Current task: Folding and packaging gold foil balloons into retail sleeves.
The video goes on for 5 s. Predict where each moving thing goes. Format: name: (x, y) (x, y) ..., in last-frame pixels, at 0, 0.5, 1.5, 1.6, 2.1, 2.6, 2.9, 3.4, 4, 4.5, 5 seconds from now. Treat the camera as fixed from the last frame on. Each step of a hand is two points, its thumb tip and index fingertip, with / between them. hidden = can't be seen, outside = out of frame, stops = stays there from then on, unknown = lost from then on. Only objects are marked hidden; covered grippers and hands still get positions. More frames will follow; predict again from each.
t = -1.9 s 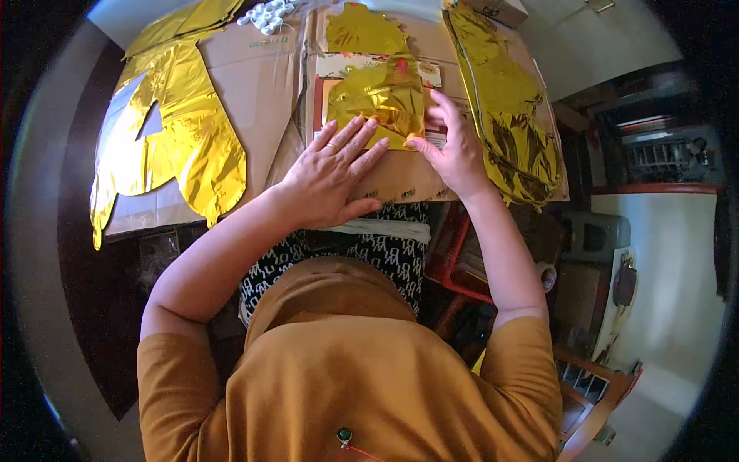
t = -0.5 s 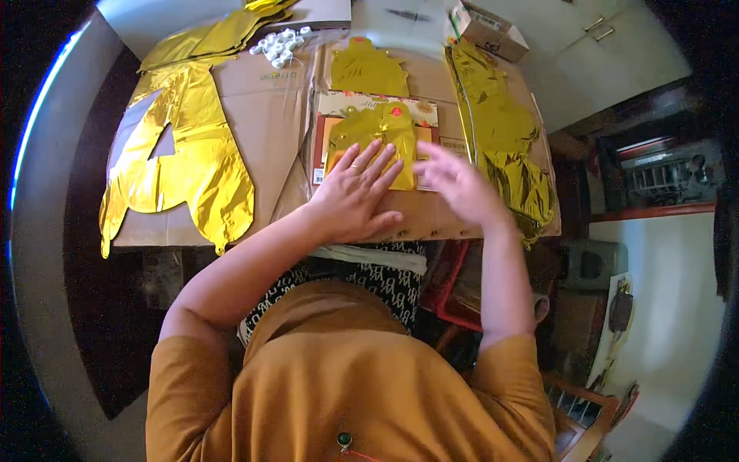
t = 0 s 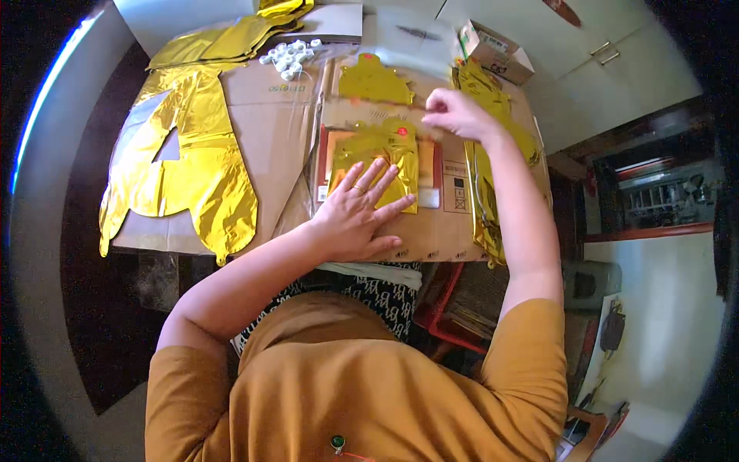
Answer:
folded gold foil letter balloon: (374, 164) (360, 82) (368, 98) (371, 95) (391, 132) (363, 182) (371, 192) (370, 198) (378, 195) (397, 194) (386, 178)
printed FALL packaging card with white back: (383, 156) (405, 160) (376, 184) (376, 183) (381, 191) (380, 196) (380, 196) (380, 196) (383, 199) (406, 204) (396, 193)
left hand: (399, 241)/(412, 194) (365, 294)/(374, 281) (391, 219)/(392, 182) (392, 219)/(391, 183) (391, 220)/(391, 186) (321, 121)/(326, 105) (362, 185)/(365, 140) (355, 211)/(363, 150) (342, 213)/(351, 151) (341, 202)/(348, 141) (313, 172)/(308, 136)
right hand: (427, 116)/(432, 105) (469, 127)/(465, 113) (390, 102)/(408, 106) (394, 103)/(404, 101) (408, 171)/(408, 162) (413, 181)/(395, 162) (416, 187)/(409, 174) (375, 185)/(390, 138) (403, 143)/(406, 133) (439, 158)/(450, 155) (340, 209)/(344, 209)

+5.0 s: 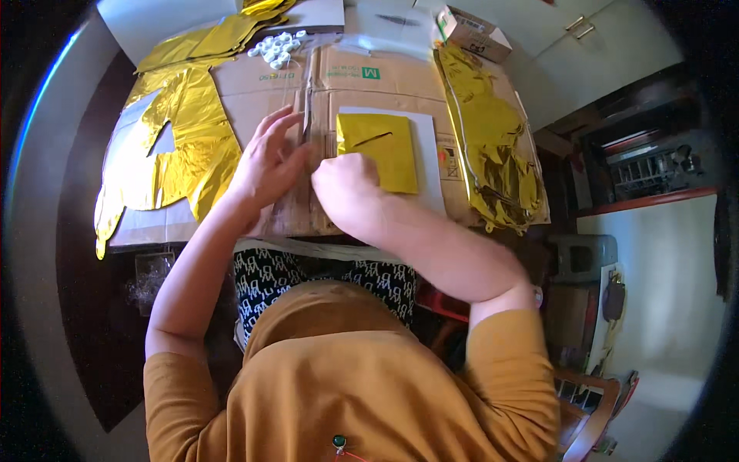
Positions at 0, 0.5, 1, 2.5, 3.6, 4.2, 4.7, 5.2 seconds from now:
folded gold foil letter balloon: (379, 150) (369, 155) (374, 175) (352, 231) (353, 270) (350, 305) (347, 294) (345, 286)
printed FALL packaging card with white back: (390, 162) (378, 167) (377, 200) (353, 280) (349, 297) (346, 309) (343, 298) (342, 292)
left hand: (307, 149)/(299, 116) (345, 200)/(336, 161) (355, 249)/(369, 207) (318, 258)/(297, 223) (312, 266)/(312, 232) (303, 289)/(292, 273) (303, 273)/(297, 258) (301, 264)/(293, 258)
right hand: (336, 185)/(339, 186) (416, 123)/(422, 108) (411, 170)/(426, 162) (411, 271)/(409, 270) (399, 260)/(403, 217) (411, 283)/(410, 266) (399, 259)/(387, 253) (392, 248)/(388, 240)

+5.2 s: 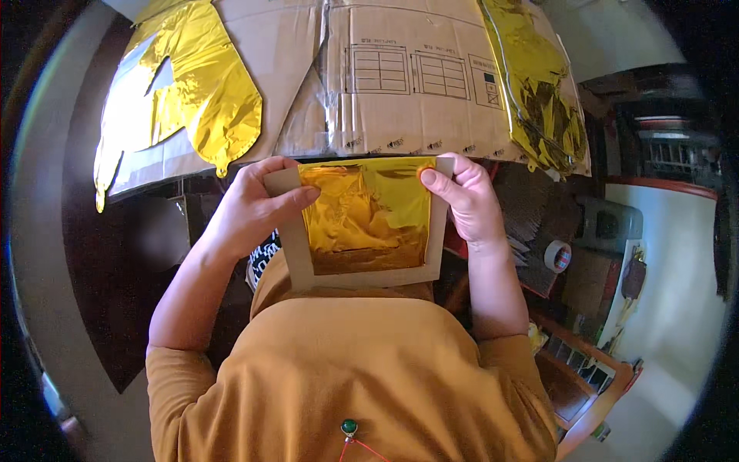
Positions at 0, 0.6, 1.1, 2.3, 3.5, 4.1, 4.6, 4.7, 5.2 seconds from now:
folded gold foil letter balloon: (366, 217) (380, 196) (404, 108) (409, 104) (397, 94) (402, 89) (407, 89) stops
printed FALL packaging card with white back: (361, 224) (375, 208) (403, 119) (395, 118) stops
left hand: (314, 190)/(306, 185) (325, 159)/(316, 148) (383, 77)/(360, 36) (410, 110)/(397, 51) (352, 77)/(365, 71) (336, 86)/(358, 68) (338, 97)/(354, 78) (339, 96)/(353, 78) (376, 107)/(380, 87)
right hand: (424, 175)/(419, 167) (438, 150)/(434, 149) (435, 76)/(433, 75) (405, 101)/(420, 59) (385, 143)/(380, 122) (385, 137)/(378, 111) (385, 140)/(380, 113) (384, 141)/(379, 115) (383, 146)/(378, 121)

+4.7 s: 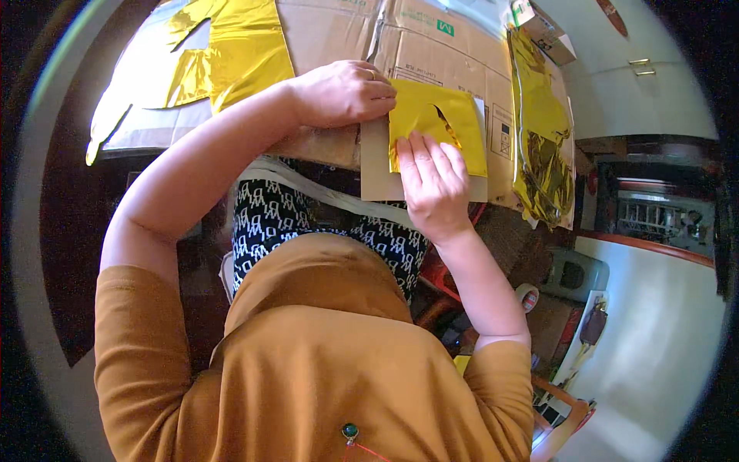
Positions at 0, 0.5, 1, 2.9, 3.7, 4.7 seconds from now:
folded gold foil letter balloon: (436, 125) (440, 125) (433, 131) (431, 127) (429, 124) (449, 116)
left hand: (371, 113)/(388, 100) (406, 134)/(414, 116) (392, 140)/(406, 121) (394, 163)/(408, 115) (435, 158)/(419, 96) (428, 166)/(422, 100)
right hand: (406, 167)/(407, 142) (404, 172)/(404, 147) (382, 207)/(394, 162) (385, 216)/(404, 162) (464, 170)/(475, 136) (393, 129)/(400, 81)

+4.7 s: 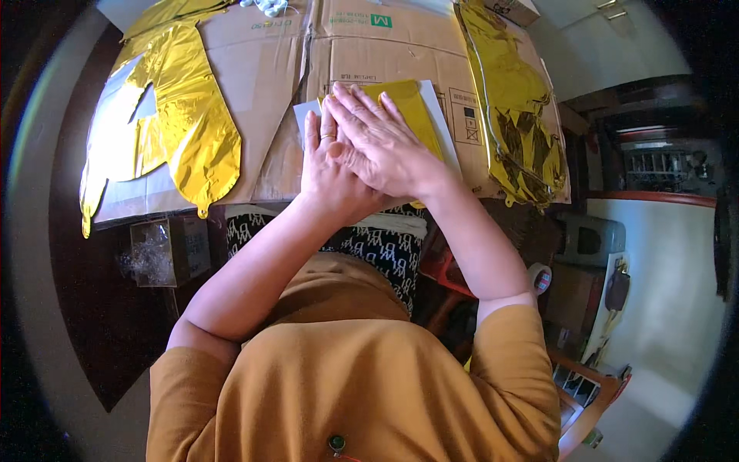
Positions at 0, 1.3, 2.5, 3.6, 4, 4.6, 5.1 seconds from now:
folded gold foil letter balloon: (398, 115) (372, 135) (385, 143) (387, 136) (373, 139) (371, 146) (387, 145)
printed FALL packaging card with white back: (375, 150) (374, 153) (449, 167) (372, 147) stops
left hand: (391, 172)/(368, 106) (386, 159)/(343, 93) (369, 168)/(352, 95) (377, 158)/(352, 87) (338, 143)/(329, 81) (317, 151)/(329, 91) (332, 120)/(338, 93)
right hand: (335, 149)/(338, 93) (376, 133)/(399, 83) (493, 118)/(489, 108) (419, 81)/(421, 64) (397, 127)/(403, 85) (394, 129)/(397, 88) (407, 111)/(401, 80)

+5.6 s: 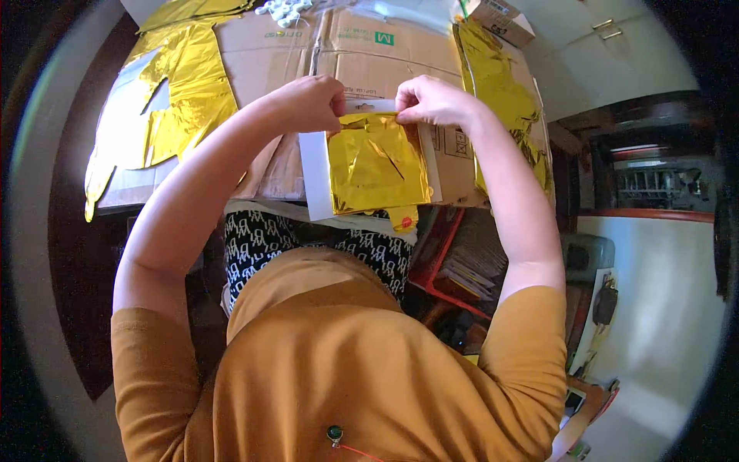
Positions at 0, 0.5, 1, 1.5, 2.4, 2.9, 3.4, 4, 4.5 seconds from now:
folded gold foil letter balloon: (376, 163) (382, 149) (370, 150) (370, 152) (373, 156) (387, 162) (392, 164) (377, 159) (361, 158)
left hand: (333, 128)/(331, 112) (339, 116)/(339, 103) (328, 117)/(330, 102) (330, 115)/(331, 100) (327, 115)/(329, 91) (384, 174)/(398, 130) (385, 176)/(395, 133) (373, 175)/(383, 121) (340, 174)/(341, 103)
right hand: (398, 121)/(402, 111) (408, 103)/(408, 100) (402, 110)/(401, 104) (404, 111)/(403, 109) (409, 119)/(412, 109) (410, 118)/(416, 107) (415, 121)/(425, 100) (366, 165)/(400, 117) (360, 168)/(399, 118)

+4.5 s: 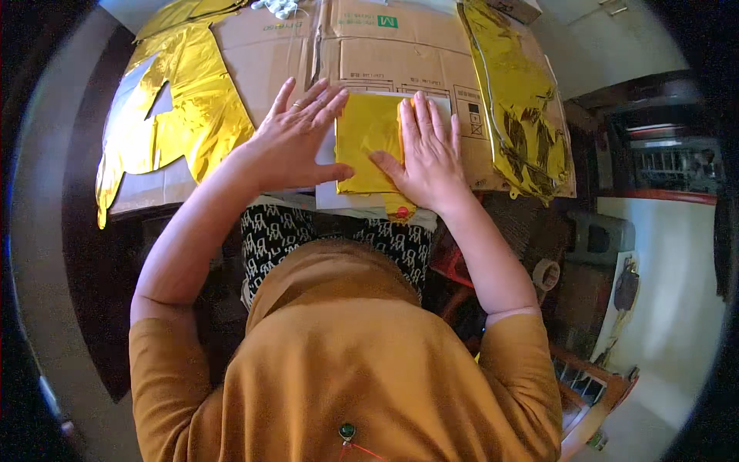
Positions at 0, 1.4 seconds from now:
folded gold foil letter balloon: (374, 144) (376, 125)
printed FALL packaging card with white back: (381, 151) (375, 133)
left hand: (353, 162)/(348, 90) (363, 147)/(361, 92)
right hand: (374, 155)/(410, 101) (393, 121)/(407, 78)

